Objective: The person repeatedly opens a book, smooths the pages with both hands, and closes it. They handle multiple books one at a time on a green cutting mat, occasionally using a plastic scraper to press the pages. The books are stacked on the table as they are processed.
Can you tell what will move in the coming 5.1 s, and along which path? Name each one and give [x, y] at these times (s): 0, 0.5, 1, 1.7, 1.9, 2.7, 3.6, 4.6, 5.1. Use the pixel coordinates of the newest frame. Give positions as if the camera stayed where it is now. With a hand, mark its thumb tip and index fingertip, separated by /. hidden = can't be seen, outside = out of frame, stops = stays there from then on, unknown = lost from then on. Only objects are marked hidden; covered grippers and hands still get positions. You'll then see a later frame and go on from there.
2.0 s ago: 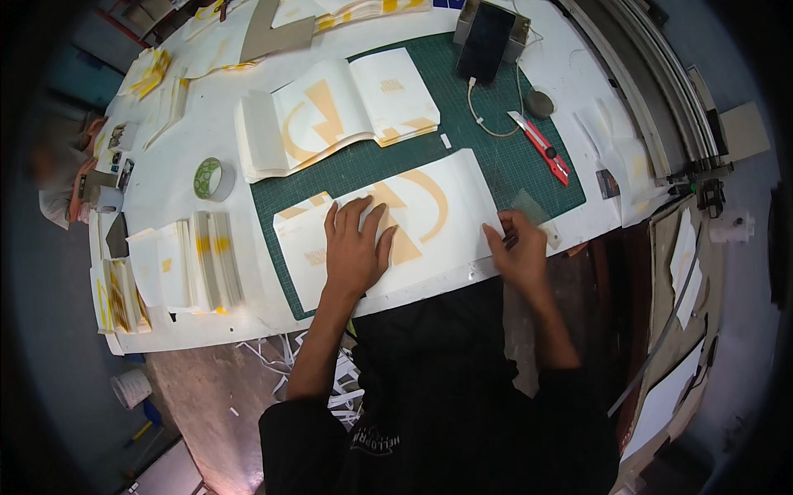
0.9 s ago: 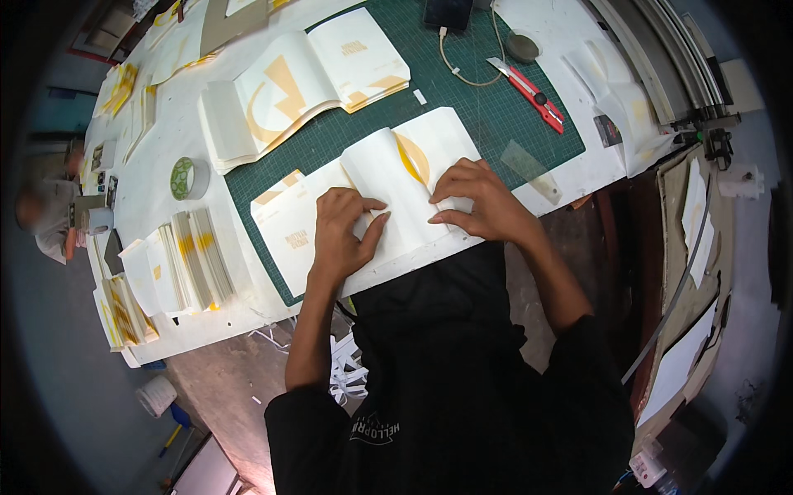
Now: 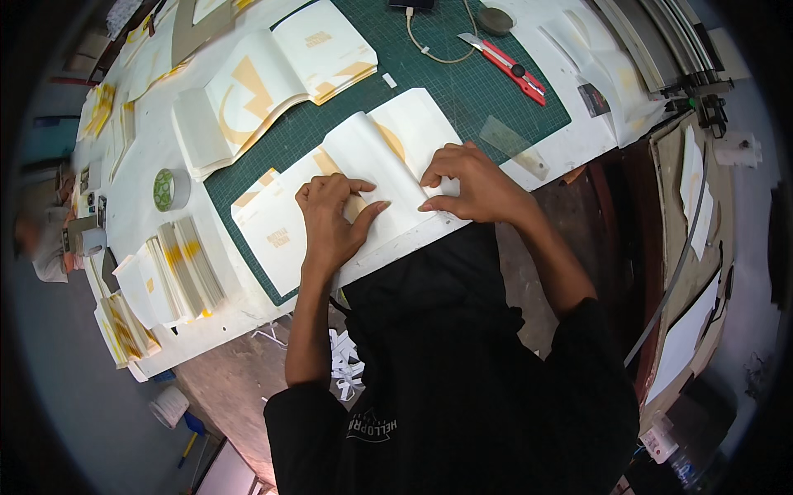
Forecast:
translucent plastic scraper: [513, 146] [513, 146] [513, 146] [513, 146] [513, 146] [513, 146] [425, 187] [470, 169] [502, 156]
left hand: [384, 206]/[369, 190] [386, 204]/[371, 187] [388, 204]/[373, 185] [398, 206]/[376, 185] [402, 210]/[376, 185] [402, 209]/[367, 156] [403, 211]/[377, 161] [356, 183]/[330, 158] [365, 184]/[339, 157]
right hand: [428, 210]/[429, 189] [430, 209]/[432, 188] [430, 209]/[433, 187] [439, 209]/[438, 188] [439, 208]/[438, 188] [379, 122]/[393, 101] [435, 188]/[435, 170] [470, 163]/[473, 137] [435, 195]/[439, 156]

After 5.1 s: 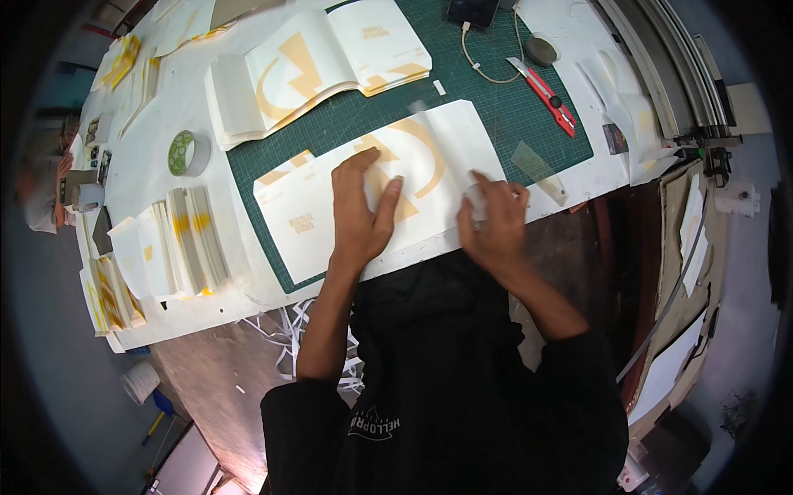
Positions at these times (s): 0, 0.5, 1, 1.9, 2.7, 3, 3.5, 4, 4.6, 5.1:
white sheet with yellow lightning print: [380, 193] [384, 189] [407, 184] [385, 184] [384, 192] [367, 200] stops
left hand: [401, 183]/[378, 151] [433, 198]/[441, 159] [426, 163]/[411, 99] [278, 235]/[253, 231] [406, 188]/[394, 164] [378, 185]/[348, 145] [389, 191]/[385, 180] [390, 198]/[378, 180] [390, 202]/[372, 191] [392, 202]/[374, 191]
right hand: [463, 204]/[476, 168] [484, 195]/[502, 169] [491, 215]/[497, 200] [477, 156]/[479, 148] [460, 202]/[477, 159] [393, 268]/[405, 192] [442, 211]/[443, 193] [439, 220]/[444, 196] stops

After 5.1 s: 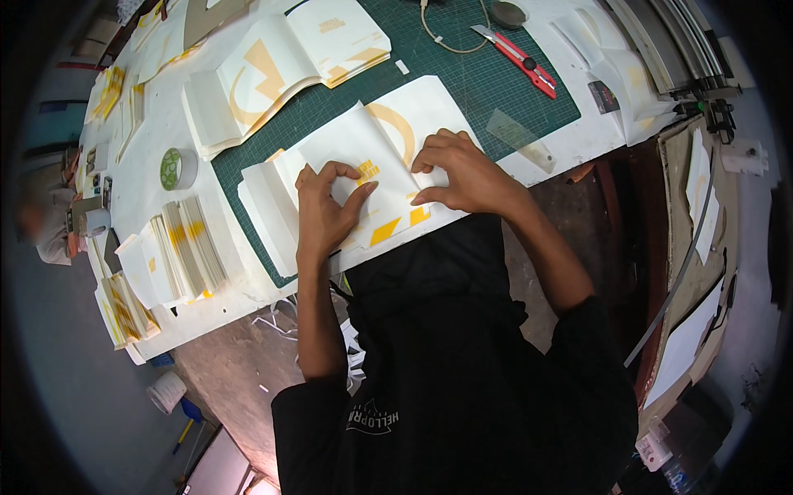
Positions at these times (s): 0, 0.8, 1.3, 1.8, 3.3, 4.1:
translucent plastic scraper: [520, 140] [520, 140] [520, 140] [520, 140] [409, 187] [504, 138]
left hand: [371, 188]/[352, 179] [370, 187]/[354, 178] [378, 231]/[355, 174] [376, 229]/[348, 164] [377, 235]/[351, 147] [372, 219]/[337, 146]
right hand: [418, 203]/[420, 174] [420, 203]/[419, 173] [423, 201]/[422, 171] [426, 199]/[424, 171] [428, 184]/[420, 166] [497, 156]/[506, 129]

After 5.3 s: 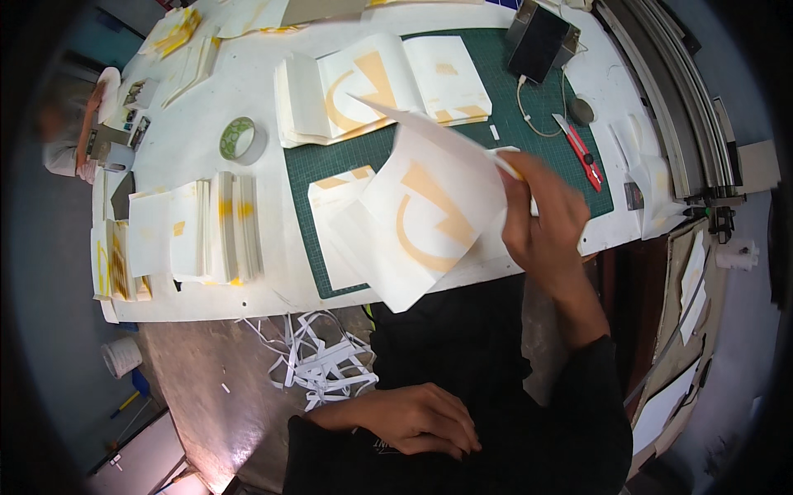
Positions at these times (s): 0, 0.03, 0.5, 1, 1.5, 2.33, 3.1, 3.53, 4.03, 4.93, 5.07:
white sheet with yellow lightning print: [428, 204] [423, 190] [400, 52] [400, 67] stops
white sheet with yellow lightning print: [347, 223] [347, 223] [347, 223] [347, 223] [444, 208] [445, 209] [448, 210] [449, 206] [453, 205] [445, 212] [446, 210]
left hand: [450, 459]/[459, 450] [451, 456]/[462, 448] [429, 462]/[457, 447] [449, 369]/[455, 356] [440, 232]/[437, 219] [440, 232]/[436, 220] [439, 231]/[440, 217] [438, 232]/[440, 217] [438, 232]/[440, 218] [462, 227]/[461, 215] [470, 217]/[469, 211]
right hand: [502, 170]/[498, 153] [494, 151]/[490, 137] [481, 57]/[483, 62] [506, 134]/[514, 124] [497, 175]/[510, 148] [520, 216]/[527, 211] [520, 216]/[536, 201] [516, 215]/[529, 201] [532, 195]/[524, 191] [490, 215]/[491, 200] [486, 219]/[489, 203]

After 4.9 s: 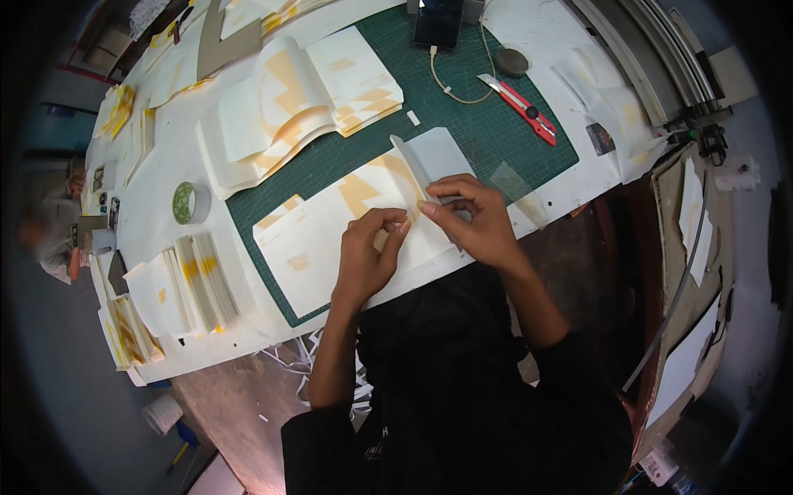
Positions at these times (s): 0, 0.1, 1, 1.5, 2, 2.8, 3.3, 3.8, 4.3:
left hand: [404, 228]/[401, 215] [406, 217]/[408, 209] [411, 219]/[413, 210] [407, 217]/[411, 210] [407, 216]/[412, 210] [400, 215]/[404, 220] [390, 207]/[376, 198] [390, 218]/[383, 192] unknown
right hand: [427, 210]/[427, 192] [422, 215]/[424, 197] [422, 230]/[421, 206] [420, 236]/[418, 207] [422, 234]/[417, 205] [484, 192]/[498, 164] [444, 250]/[425, 223] [418, 267]/[417, 232] [406, 194]/[402, 174]

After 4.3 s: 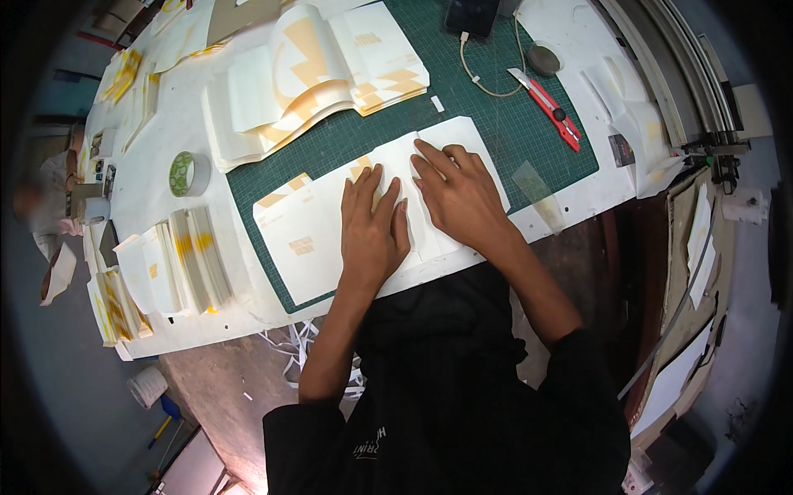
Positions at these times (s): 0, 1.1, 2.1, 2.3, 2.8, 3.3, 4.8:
translucent plastic scraper: [538, 196] [538, 196] [538, 196] [538, 196] [538, 196] [538, 196] [445, 186]
right hand: [422, 183]/[419, 162] [427, 182]/[426, 160] [428, 184]/[428, 160] [428, 184]/[428, 162] [423, 181]/[429, 167] [453, 207]/[450, 173] [472, 191]/[457, 180]

